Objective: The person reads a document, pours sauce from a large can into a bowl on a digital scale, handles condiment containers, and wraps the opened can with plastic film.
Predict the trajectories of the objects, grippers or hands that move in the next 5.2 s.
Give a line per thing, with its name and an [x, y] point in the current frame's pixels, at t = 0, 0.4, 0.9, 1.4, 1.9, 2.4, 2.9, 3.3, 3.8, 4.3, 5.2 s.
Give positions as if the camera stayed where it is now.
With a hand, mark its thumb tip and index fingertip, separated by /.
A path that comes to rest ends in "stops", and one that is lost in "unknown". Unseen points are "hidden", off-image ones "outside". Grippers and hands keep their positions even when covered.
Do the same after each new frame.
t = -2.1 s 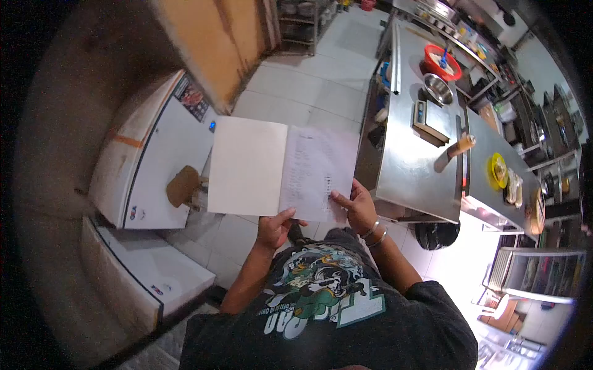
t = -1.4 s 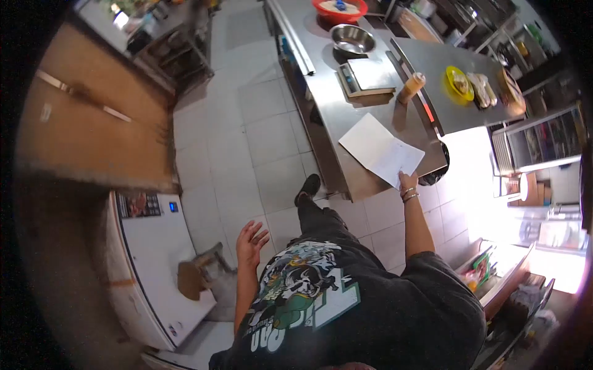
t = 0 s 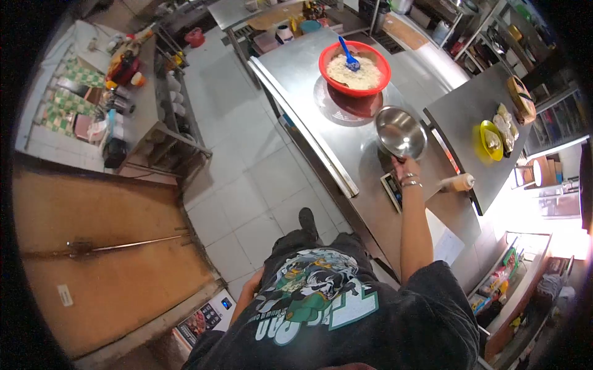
stainless steel mixing bowl: [400, 133] [427, 179] stops
left hand: [266, 265]/[267, 265] [265, 250]/[265, 250] [271, 259]/[267, 251] [265, 271]/[263, 266] [230, 234]/[230, 230] [217, 226]/[226, 231] [194, 143]/[201, 155] [193, 100]/[198, 113] [194, 64]/[197, 75] [244, 34]/[251, 35] [325, 31]/[324, 30]
right hand: [406, 154]/[406, 152] [426, 206]/[424, 204] [383, 213]/[400, 198] [357, 225]/[366, 217] [312, 206]/[320, 206] [272, 165]/[278, 164] [247, 85]/[249, 86] [275, 43]/[279, 45] [294, 54]/[301, 58] [300, 37]/[314, 34] [346, 34]/[347, 38]

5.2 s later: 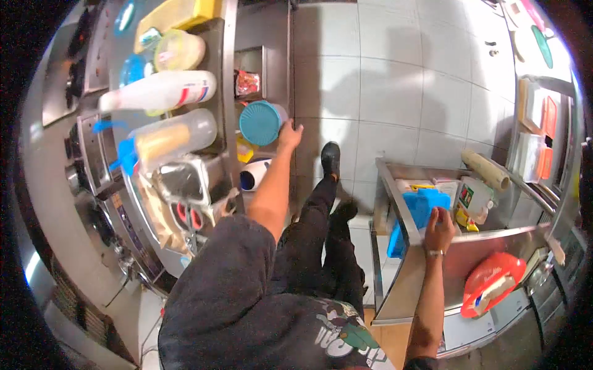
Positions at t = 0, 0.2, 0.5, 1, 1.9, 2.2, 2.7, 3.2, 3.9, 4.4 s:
plastic tub with teal lid: [264, 122] [261, 121] [264, 139] [259, 144] stops
large red sauce can: hidden [240, 114] [240, 114] [245, 112] [241, 114] [243, 109] [276, 100] [360, 209] [372, 359] [421, 359]
left hand: [302, 125]/[291, 119] [287, 106]/[277, 98] [279, 116]/[269, 113] [250, 101]/[220, 110] [245, 108]/[216, 109] [252, 107]/[219, 104] [287, 106]/[251, 90] [355, 222]/[356, 183] [358, 359]/[397, 357] [410, 360]/[440, 359]
right hand: [435, 209]/[437, 209] [434, 211]/[434, 212] [434, 215]/[434, 216] [438, 221]/[438, 224] [440, 237]/[443, 234] [437, 216]/[437, 220] [436, 213]/[440, 213] [444, 267]/[449, 256] [327, 355]/[327, 355] [350, 356]/[349, 354]

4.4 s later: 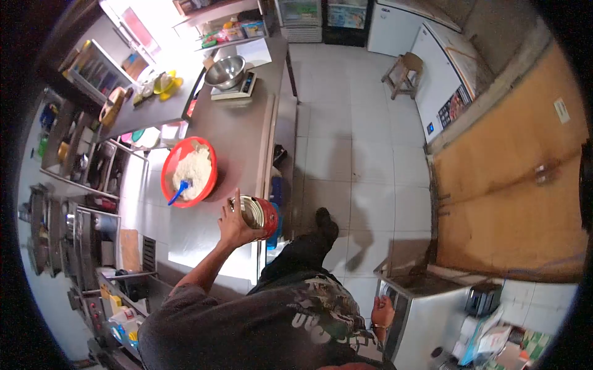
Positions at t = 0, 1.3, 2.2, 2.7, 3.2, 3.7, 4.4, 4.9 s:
large red sauce can: [257, 217] [276, 56] [272, 59] [275, 64] [275, 47] [239, 27] [215, 37] [211, 25]
left hand: [264, 234]/[236, 190] [285, 53]/[257, 58] [266, 52]/[260, 73] [272, 115]/[281, 124] [273, 137]/[281, 140] [272, 142]/[283, 146] stops
right hand: [376, 298]/[382, 297] [332, 66]/[331, 62] [282, 53]/[282, 62] [286, 62]/[284, 65] [283, 39]/[279, 45] [249, 18]/[243, 23] [228, 34]/[209, 24] [227, 23]/[205, 11]

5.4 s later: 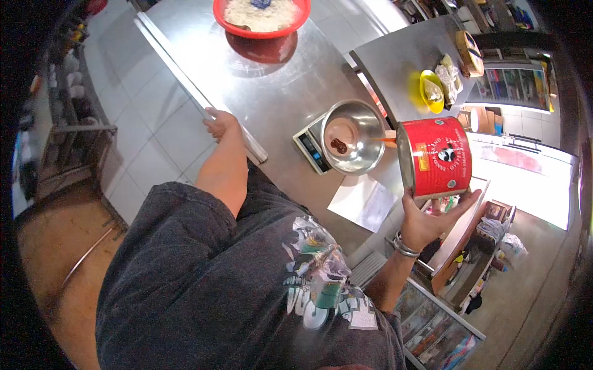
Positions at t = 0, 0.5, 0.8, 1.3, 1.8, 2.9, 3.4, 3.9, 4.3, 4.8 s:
large red sauce can: [435, 158] [434, 158] [432, 158] [431, 159] [435, 160] [440, 162] [442, 163] stops
right hand: [410, 191]/[477, 188] [412, 190]/[478, 187] [410, 191]/[476, 188] [408, 191]/[475, 189] [410, 191]/[478, 192] [415, 195]/[483, 196] [415, 195]/[484, 196] [417, 195]/[485, 199] stops

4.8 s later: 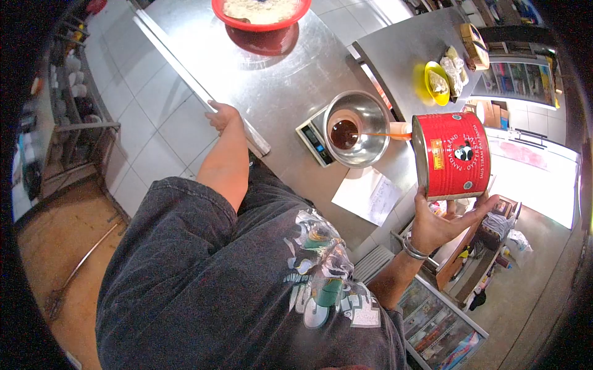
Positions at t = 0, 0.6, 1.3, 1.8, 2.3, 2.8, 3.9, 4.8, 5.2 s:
large red sauce can: [451, 156] [454, 156] [457, 158] [459, 158] [462, 158] [463, 156] [476, 144] [489, 153] [490, 150]
right hand: [423, 189]/[496, 196] [428, 191]/[498, 197] [430, 191]/[504, 198] [431, 192]/[504, 201] [433, 189]/[505, 203] [435, 187]/[508, 201] [444, 179]/[527, 202] [458, 183]/[530, 208] [458, 179]/[532, 208]

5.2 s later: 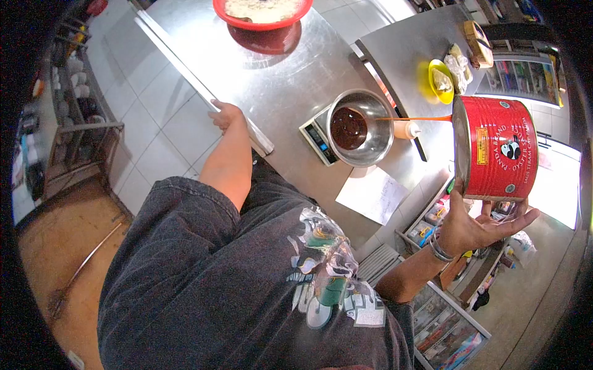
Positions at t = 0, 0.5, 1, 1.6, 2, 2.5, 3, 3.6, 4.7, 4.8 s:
large red sauce can: [495, 149] [491, 154] [427, 141] [425, 144] [452, 153] [489, 174] [489, 170] [491, 168] stops
right hand: [462, 178]/[536, 208] [460, 187]/[533, 213] [407, 172]/[468, 165] [402, 173]/[464, 167] [426, 185]/[496, 192] [454, 205]/[525, 242] [455, 202]/[525, 238] [456, 202]/[527, 236] [456, 200]/[530, 231] [456, 200]/[529, 231]

